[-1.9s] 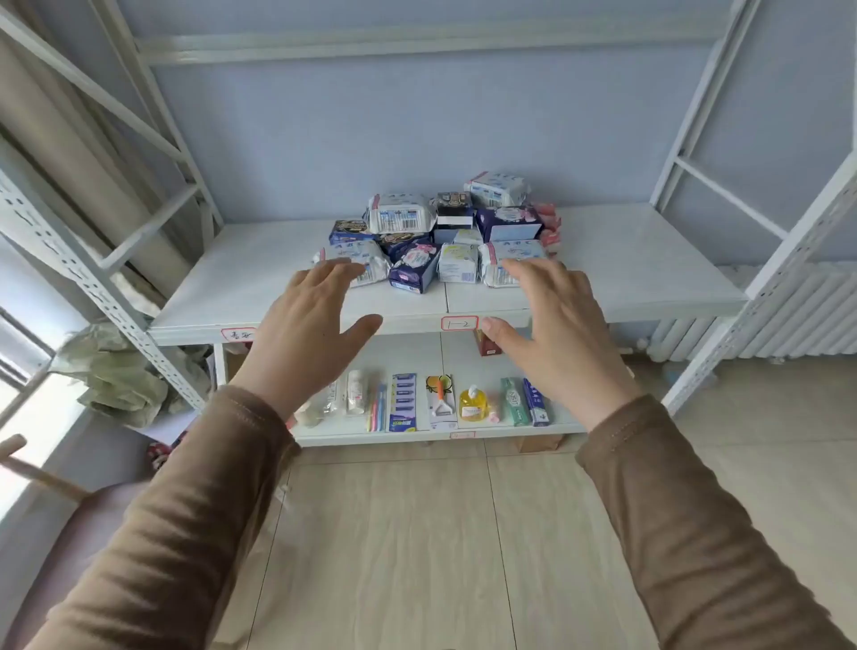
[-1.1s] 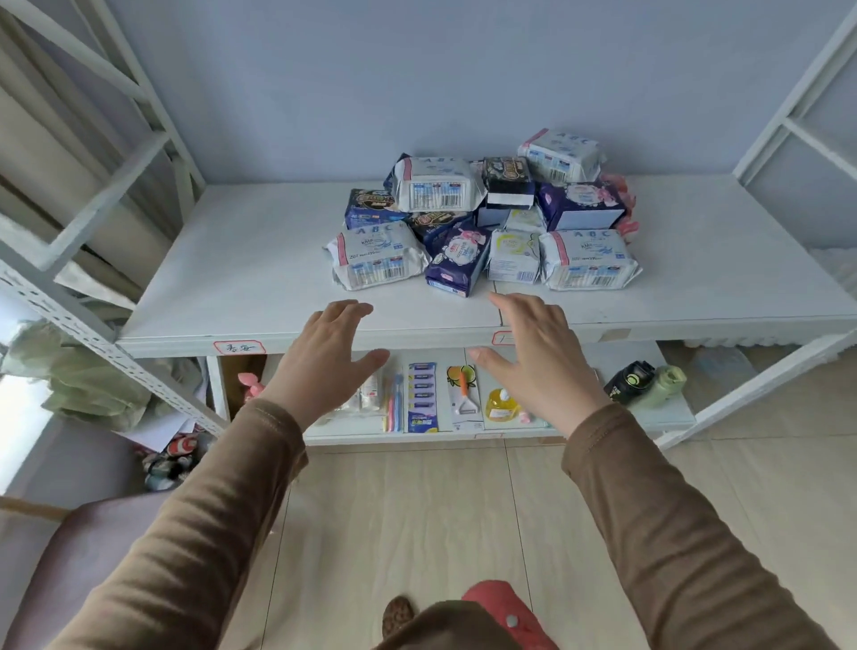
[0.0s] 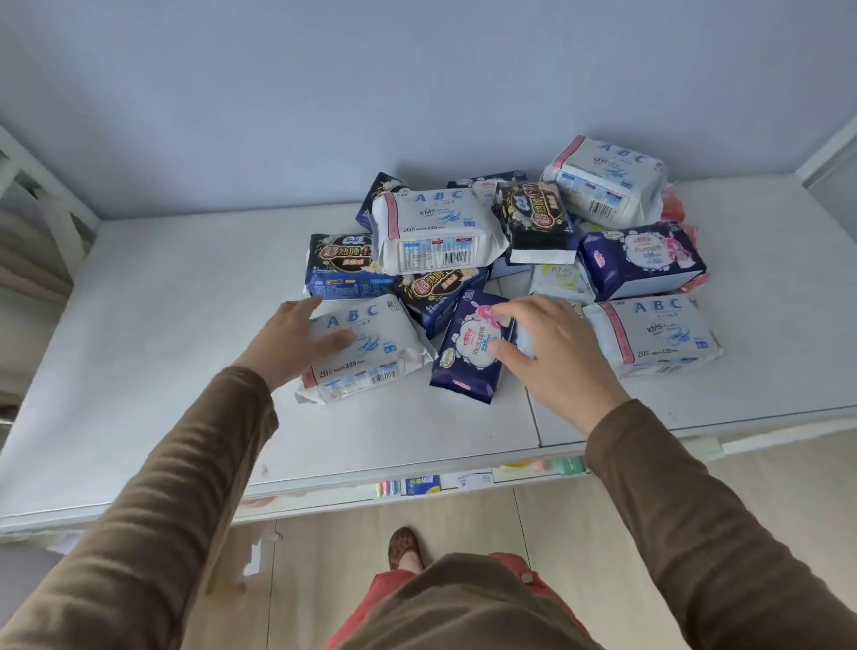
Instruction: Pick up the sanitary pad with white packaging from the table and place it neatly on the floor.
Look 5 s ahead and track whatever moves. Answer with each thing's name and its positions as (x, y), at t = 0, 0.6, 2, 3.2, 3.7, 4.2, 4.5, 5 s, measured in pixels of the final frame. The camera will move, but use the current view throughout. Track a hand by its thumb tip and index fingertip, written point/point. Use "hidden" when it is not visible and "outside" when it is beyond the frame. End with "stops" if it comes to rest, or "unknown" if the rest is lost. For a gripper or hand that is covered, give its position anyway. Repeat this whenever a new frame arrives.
white ABC sanitary pad pack: (364, 348) (370, 368) (528, 467) outside (273, 623) (332, 556) (351, 530) (347, 527)
white ABC sanitary pad pack: (653, 334) (653, 334) (663, 406) outside outside (339, 616) (345, 585) (340, 568)
left hand: (353, 335)/(321, 298) (382, 394)/(336, 348) (545, 523)/(468, 462) outside outside/(242, 624) (315, 576)/(313, 542) (330, 548)/(331, 517) (310, 559)/(308, 534)
right hand: (496, 340)/(495, 313) (550, 333)/(544, 308) (690, 446)/(701, 375) outside outside (360, 633)/(358, 598) (367, 596)/(364, 569) (370, 572)/(359, 549)

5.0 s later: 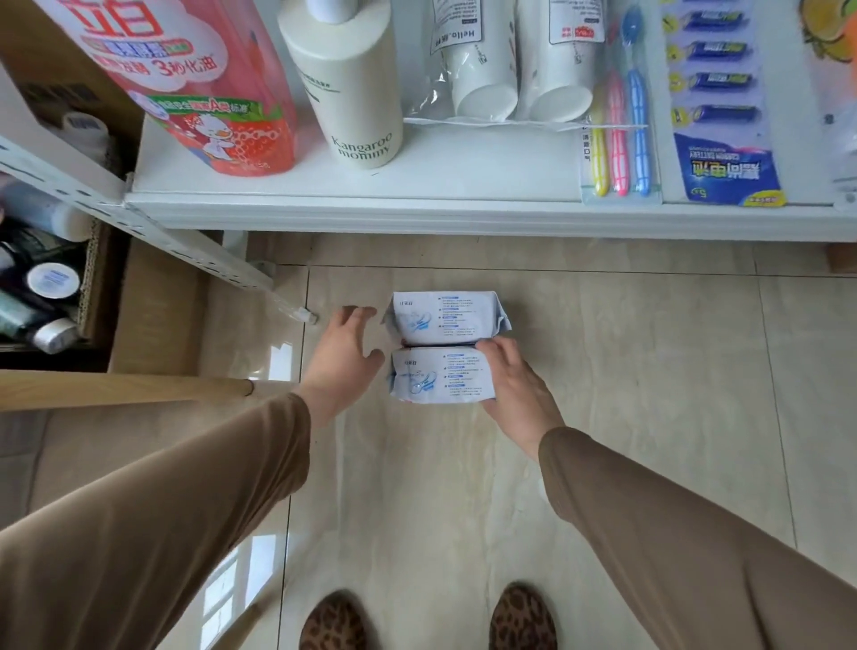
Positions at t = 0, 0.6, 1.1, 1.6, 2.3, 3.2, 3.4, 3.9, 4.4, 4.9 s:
white ABC sanitary pad pack: (442, 374) (461, 367) stops
left hand: (376, 351)/(373, 307) (370, 481)/(373, 411) unknown
right hand: (497, 392)/(477, 347) (539, 472)/(528, 416) unknown

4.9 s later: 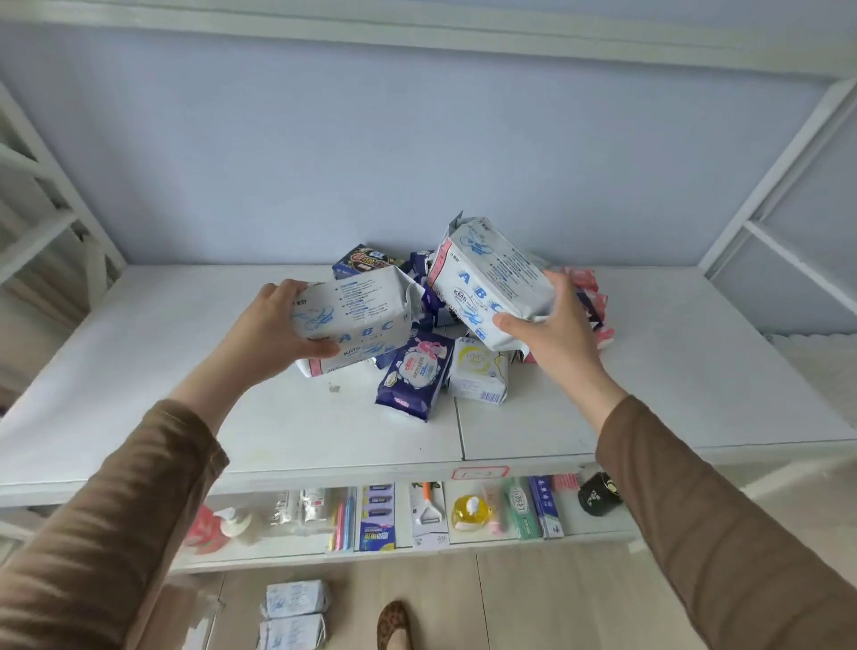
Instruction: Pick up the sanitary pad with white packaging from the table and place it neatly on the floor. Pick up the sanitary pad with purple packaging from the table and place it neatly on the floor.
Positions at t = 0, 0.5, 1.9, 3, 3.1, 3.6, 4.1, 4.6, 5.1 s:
white ABC sanitary pad pack: (355, 319) (258, 571) outside outside stops
white ABC sanitary pad pack: (489, 283) (466, 562) outside outside outside outside stops
left hand: (336, 351)/(310, 295) (225, 637)/(199, 539) outside outside outside outside outside outside (422, 581)/(415, 521)
right hand: (494, 320)/(529, 275) (487, 634)/(518, 547) outside outside outside outside outside outside (498, 582)/(509, 539)

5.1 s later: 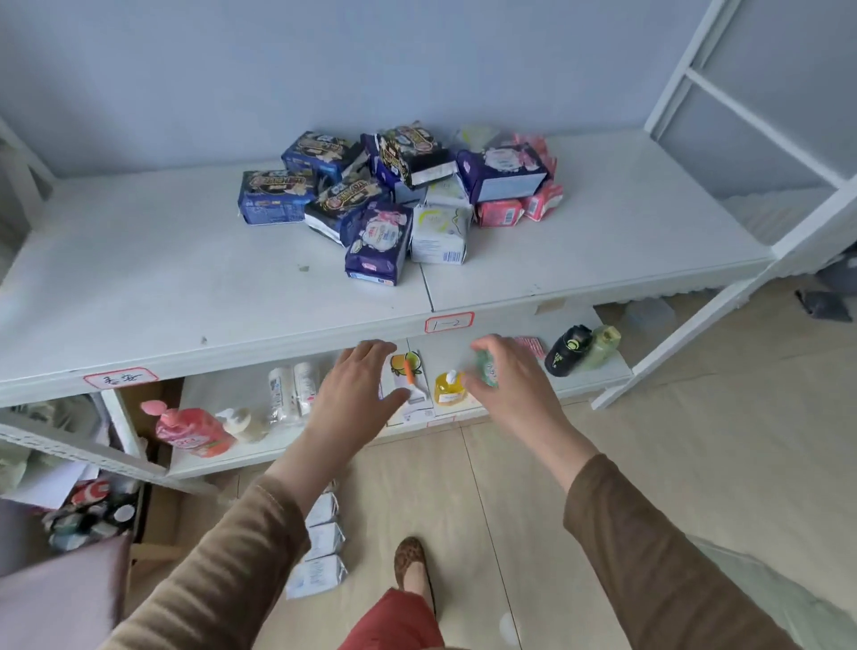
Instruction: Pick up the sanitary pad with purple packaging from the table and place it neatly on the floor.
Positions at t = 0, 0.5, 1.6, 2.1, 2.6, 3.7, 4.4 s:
purple sanitary pad pack: (380, 243) (380, 243) (389, 244) (374, 258) (328, 395) (362, 489) (372, 466)
purple sanitary pad pack: (502, 170) (502, 170) (502, 174) (499, 190) (454, 352) (399, 515) (379, 498)
left hand: (405, 387)/(393, 346) (421, 251)/(404, 220) (407, 247)/(361, 239) (378, 264)/(350, 253) (316, 423)/(291, 392) (343, 501)/(347, 482) (355, 474)/(357, 457)
right hand: (467, 374)/(474, 345) (482, 225)/(484, 202) (516, 184)/(513, 167) (513, 189)/(518, 171) (480, 370)/(474, 333) (417, 533)/(412, 509) (400, 507)/(392, 488)

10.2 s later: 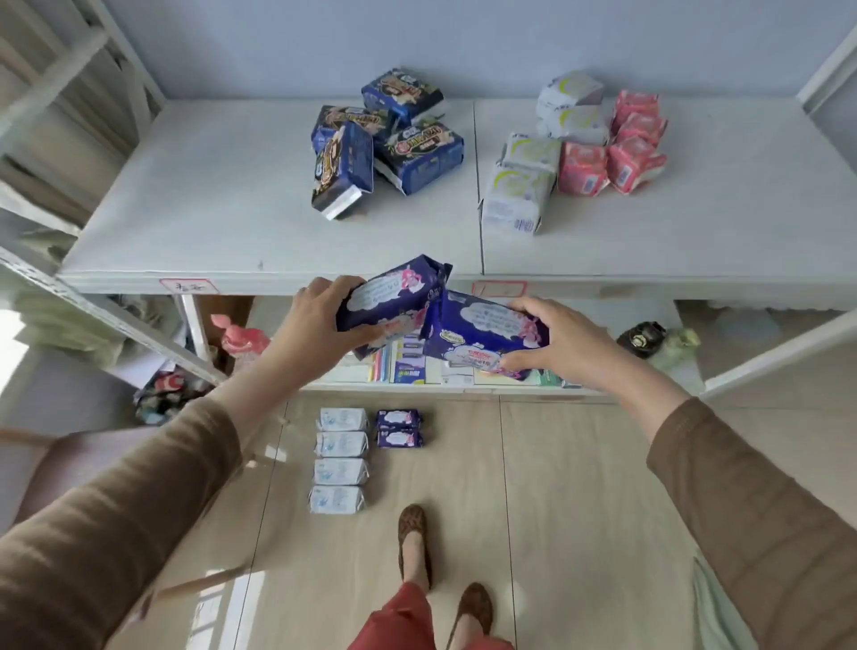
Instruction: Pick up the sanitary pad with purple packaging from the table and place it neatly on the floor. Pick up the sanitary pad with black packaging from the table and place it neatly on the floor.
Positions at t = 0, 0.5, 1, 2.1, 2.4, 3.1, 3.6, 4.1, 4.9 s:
purple sanitary pad pack: (392, 302) (358, 441) (381, 469) (396, 460) stops
purple sanitary pad pack: (485, 335) (421, 482) (406, 513) (396, 484) stops
left hand: (376, 327)/(362, 285) (337, 461)/(339, 424) (363, 484)/(362, 462) (377, 465)/(379, 447) (372, 469)/(375, 454) (382, 474)/(381, 451) (405, 393)/(397, 354) (381, 251)/(367, 215) (368, 181)/(321, 166)
right hand: (497, 365)/(502, 311) (424, 509)/(436, 468) (421, 532)/(422, 509) (412, 497)/(410, 478) (407, 492)/(412, 475) (419, 481)/(428, 460) (457, 399)/(466, 368) (442, 245)/(448, 215) (422, 153)/(433, 124)

